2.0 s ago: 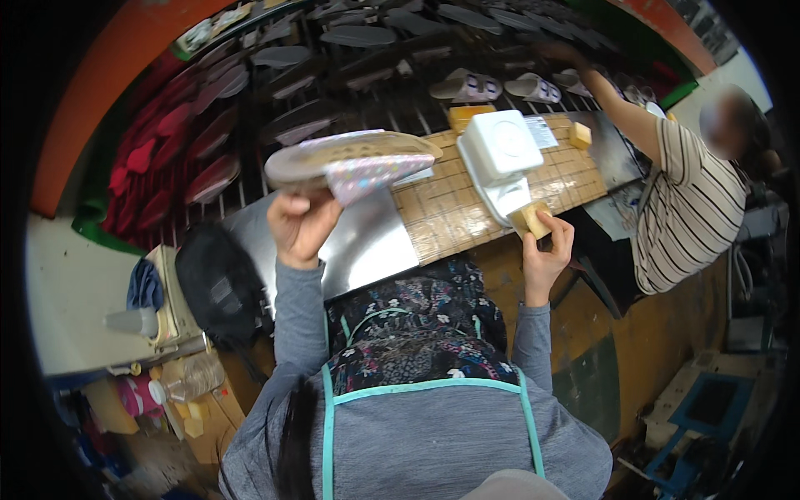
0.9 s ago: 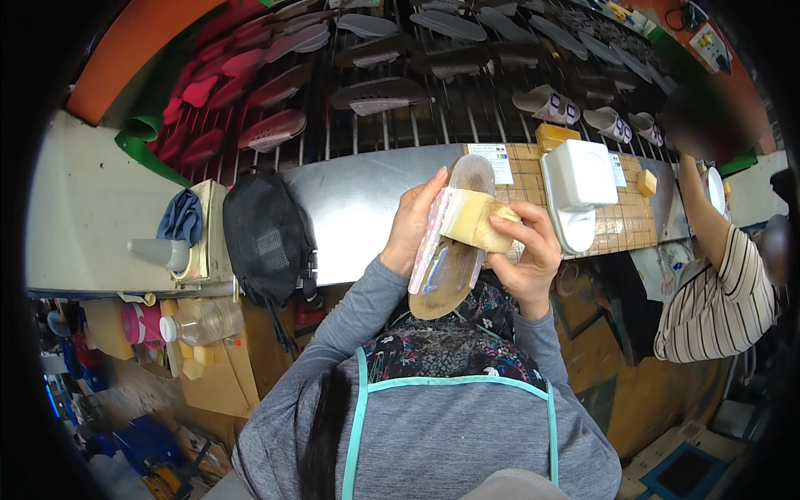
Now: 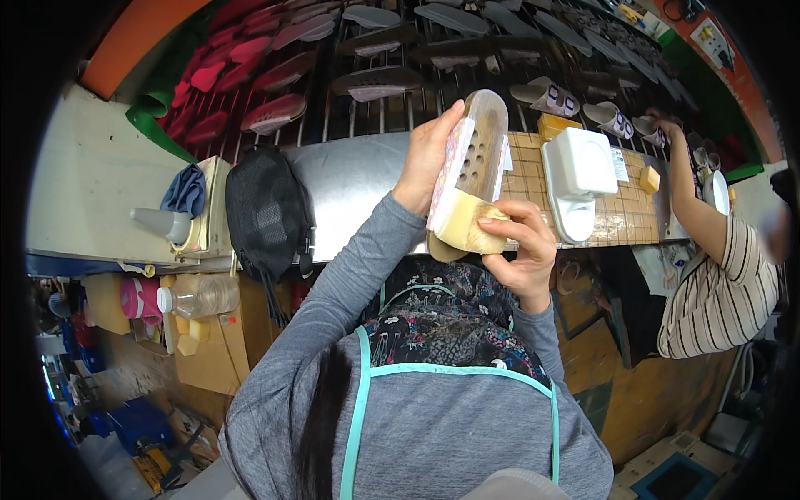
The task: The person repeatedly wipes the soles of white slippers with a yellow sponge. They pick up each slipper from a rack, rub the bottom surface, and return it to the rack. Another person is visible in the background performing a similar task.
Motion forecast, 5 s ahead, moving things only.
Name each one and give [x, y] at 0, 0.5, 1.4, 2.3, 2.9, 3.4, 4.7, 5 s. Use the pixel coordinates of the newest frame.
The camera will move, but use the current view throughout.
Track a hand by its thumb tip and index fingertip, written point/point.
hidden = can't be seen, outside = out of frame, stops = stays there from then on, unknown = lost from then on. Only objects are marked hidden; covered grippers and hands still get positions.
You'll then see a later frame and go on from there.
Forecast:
yellow sponge: [470, 224] [470, 217] [457, 190] [456, 205] [499, 223] [518, 181] [597, 263] [580, 254]
white slipper with buckles: [469, 172] [443, 109] [406, 134] [425, 124] [449, 142] [477, 189] [407, 100] [407, 100]
white slipper with buckles: [545, 96] [545, 96] [545, 96] [545, 96] [545, 96] [545, 96] [512, 94] [518, 78]
left hand: [457, 105]/[474, 124] [389, 61]/[425, 75] [351, 88]/[400, 84] [371, 76]/[403, 81] [415, 82]/[459, 88] [475, 128]/[485, 157] [510, 105]/[490, 84] [529, 88]/[513, 80]
right hand: [487, 251]/[481, 220] [482, 248]/[490, 212] [462, 225]/[468, 190] [461, 239]/[467, 206] [501, 248]/[509, 222] [507, 209]/[529, 175] [590, 276]/[609, 266] [571, 269]/[589, 253]

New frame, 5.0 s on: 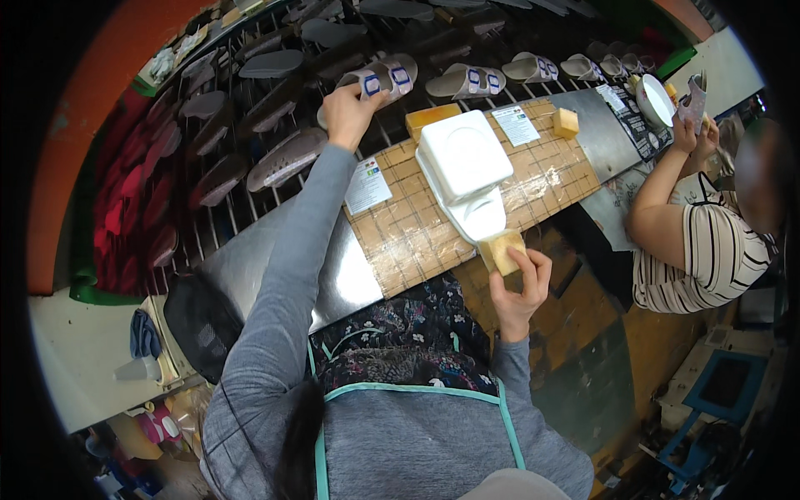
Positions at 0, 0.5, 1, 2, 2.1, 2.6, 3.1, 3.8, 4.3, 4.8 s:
yellow sponge: [502, 252] [502, 244] [331, 296] [339, 291] [342, 295] [348, 288] [323, 289] [313, 273] [361, 296] [500, 240]
white slipper with buckles: [375, 85] [352, 228] [329, 286] [340, 271] [343, 257] [296, 177] [271, 197] [250, 218] [281, 191] [289, 218]
left hand: [386, 94]/[367, 93] [374, 250]/[358, 220] [282, 291]/[321, 266] [286, 271]/[329, 249] [287, 258]/[331, 235] [248, 229]/[291, 181] [229, 242]/[259, 197] [216, 257]/[230, 217] [236, 217]/[255, 183] [228, 238]/[246, 206]
right hand: [499, 271]/[511, 249] [504, 255]/[518, 230] [366, 315]/[336, 293] [374, 308]/[344, 290] [372, 312]/[345, 295] [368, 310]/[364, 276] [345, 314]/[330, 291] [335, 301]/[316, 280] [373, 315]/[365, 294] [504, 253]/[509, 232]

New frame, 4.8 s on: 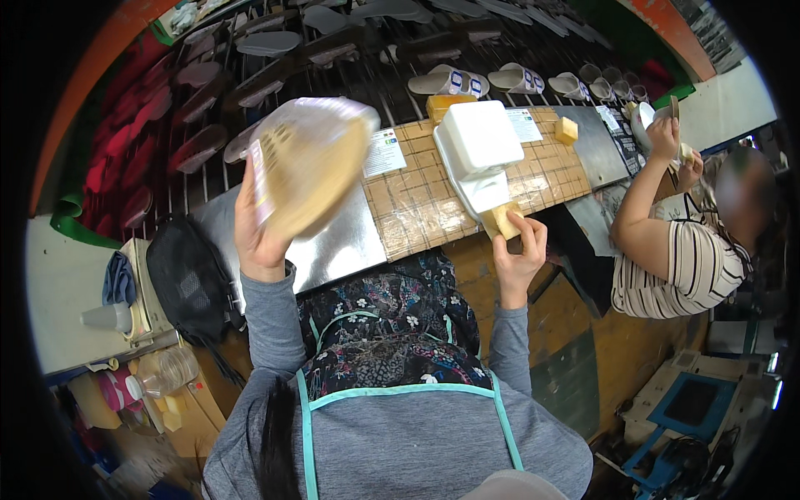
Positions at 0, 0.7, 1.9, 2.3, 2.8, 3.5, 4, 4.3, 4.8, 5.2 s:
yellow sponge: [502, 221] [360, 271] [363, 276] [368, 224] [329, 255] [345, 231] [368, 252] [389, 247] [342, 252] [354, 209]
white slipper with buckles: [310, 165] [338, 247] [345, 189] [344, 181] [246, 179] [309, 194] [291, 187] [284, 199] [302, 186] [335, 196]
left hand: [242, 175]/[269, 145] [314, 190]/[346, 191] [312, 127]/[339, 136] [301, 112]/[332, 119] [184, 163]/[219, 149] [258, 143]/[296, 131] [227, 165]/[275, 130] [222, 174]/[273, 140] [250, 155]/[291, 142] [294, 148]/[321, 157]
right hand: [505, 234]/[512, 214] [390, 282]/[370, 253] [394, 291]/[372, 273] [399, 252]/[383, 221] [359, 279]/[344, 251] [373, 258]/[350, 232] [376, 272]/[382, 252] [382, 268]/[394, 247] [357, 272]/[347, 248] [363, 237]/[363, 206]

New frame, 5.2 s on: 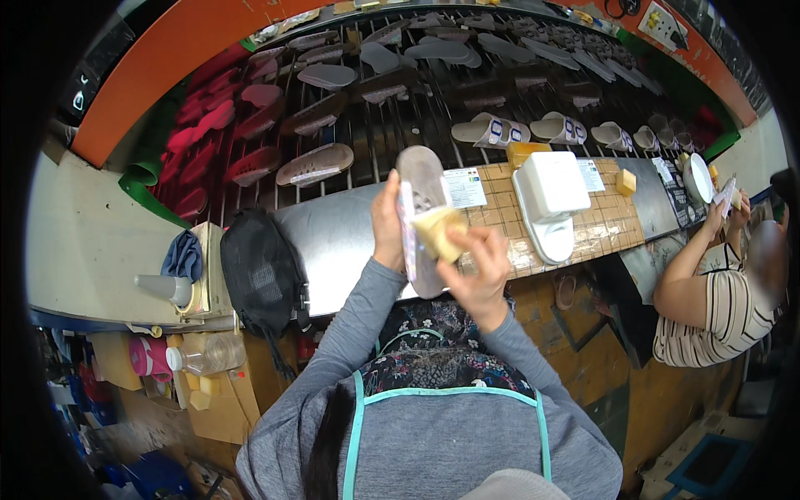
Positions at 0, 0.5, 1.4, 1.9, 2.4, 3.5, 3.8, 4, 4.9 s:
yellow sponge: [441, 234] [520, 260] [565, 269] [556, 248] [427, 267] [441, 275] [445, 270] [457, 266] [418, 265]
white slipper with buckles: [425, 220] [386, 128] [365, 127] stops
white slipper with buckles: [490, 131] [490, 131] [502, 134] [458, 219] [387, 257] [429, 231] [416, 188] [419, 197] [348, 210]
left hand: [390, 171]/[413, 184] [375, 128]/[375, 128] [487, 152]/[462, 154] [430, 214]/[448, 208] [363, 248]/[404, 227] [390, 199]/[438, 188] [361, 200]/[413, 165] [358, 209]/[408, 173] [321, 213]/[349, 184]
right hand: [445, 260]/[451, 232] [521, 276]/[536, 260] [561, 282]/[574, 264] [551, 271]/[568, 249] [447, 286]/[442, 260] [461, 296]/[450, 275] [453, 302]/[465, 269] [459, 291]/[479, 257] [425, 297]/[427, 273]

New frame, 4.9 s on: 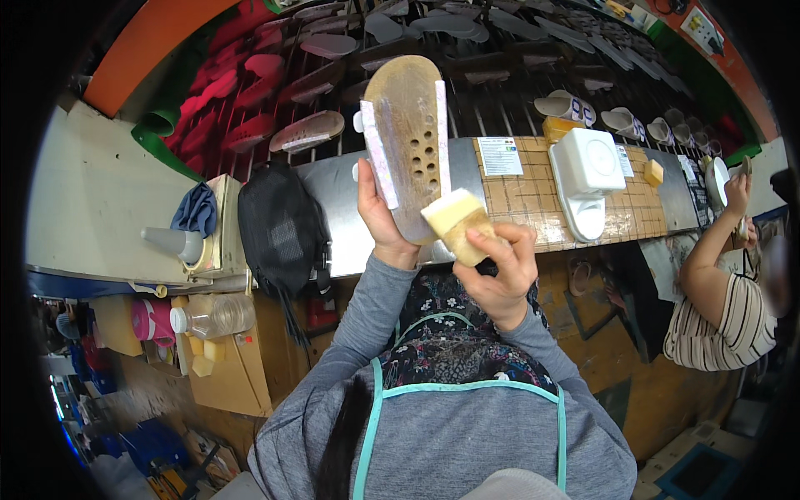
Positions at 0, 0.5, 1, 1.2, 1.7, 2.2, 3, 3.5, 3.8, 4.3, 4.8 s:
yellow sponge: [459, 225] [494, 240] [597, 241] [599, 243] [485, 269] [480, 237] [487, 248] [465, 235] [476, 231] [448, 231] [517, 164]
white slipper with buckles: [406, 147] [464, 150] [466, 150] [419, 183] [457, 242] [462, 242] [447, 144] [405, 154] [385, 175] [368, 155] [477, 207]
left hand: [354, 165]/[387, 136] [417, 141]/[456, 129] [372, 154]/[408, 129] [406, 154]/[440, 134] [448, 182]/[474, 187] [452, 180]/[475, 192] [394, 99]/[433, 108] [344, 120]/[390, 98] [317, 143]/[371, 109] [304, 130]/[346, 96] [448, 144]/[469, 166]
right hand: [461, 261]/[470, 233] [500, 266]/[507, 240] [596, 254]/[606, 238] [600, 252]/[611, 234] [505, 281]/[501, 250] [498, 262]/[493, 235] [498, 278]/[503, 246] [476, 265]/[483, 234] [472, 251]/[494, 230] [449, 261]/[460, 235] [506, 197]/[529, 168]

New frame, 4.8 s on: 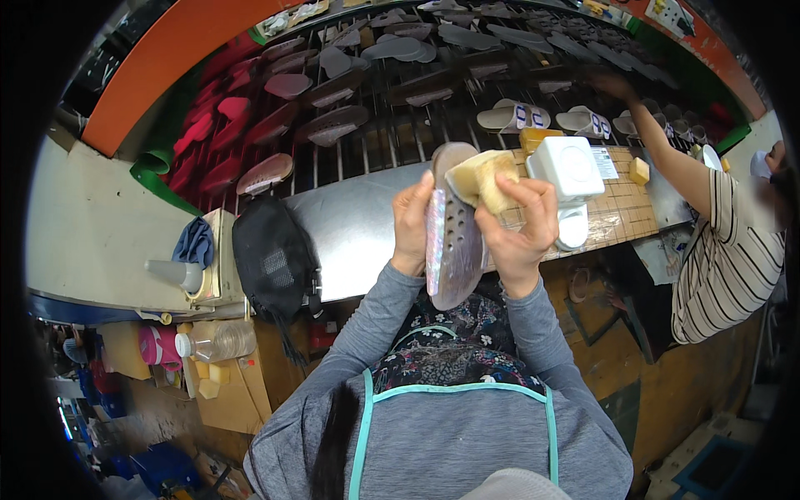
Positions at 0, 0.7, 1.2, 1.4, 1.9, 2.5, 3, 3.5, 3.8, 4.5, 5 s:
yellow sponge: [484, 181] [510, 258] [582, 247] [593, 253] [585, 257] [574, 242] [457, 268] [462, 232] [466, 243] [463, 257] [426, 259]
white slipper with buckles: [454, 226] [406, 138] [412, 122] [414, 131] stops
white slipper with buckles: [514, 117] [514, 117] [514, 117] [514, 117] [532, 109] [490, 200] [438, 239] [412, 255] [428, 241] [437, 155] [379, 160]
left hand: [418, 169]/[441, 187] [392, 131]/[399, 133] [402, 133]/[401, 137] [407, 146]/[397, 149] [519, 109]/[502, 103] [484, 237]/[476, 208] [400, 230]/[439, 212] [396, 241]/[435, 225] [408, 223]/[448, 211] [378, 193]/[426, 161] [339, 195]/[377, 164]
right hand: [477, 214]/[494, 185] [511, 273]/[522, 254] [577, 259]/[593, 247] [587, 266]/[602, 253] [580, 272]/[593, 255] [571, 258]/[587, 237] [479, 287]/[473, 256] [480, 261]/[476, 229] [484, 271]/[478, 243] [471, 287]/[484, 250] [435, 284]/[443, 253]

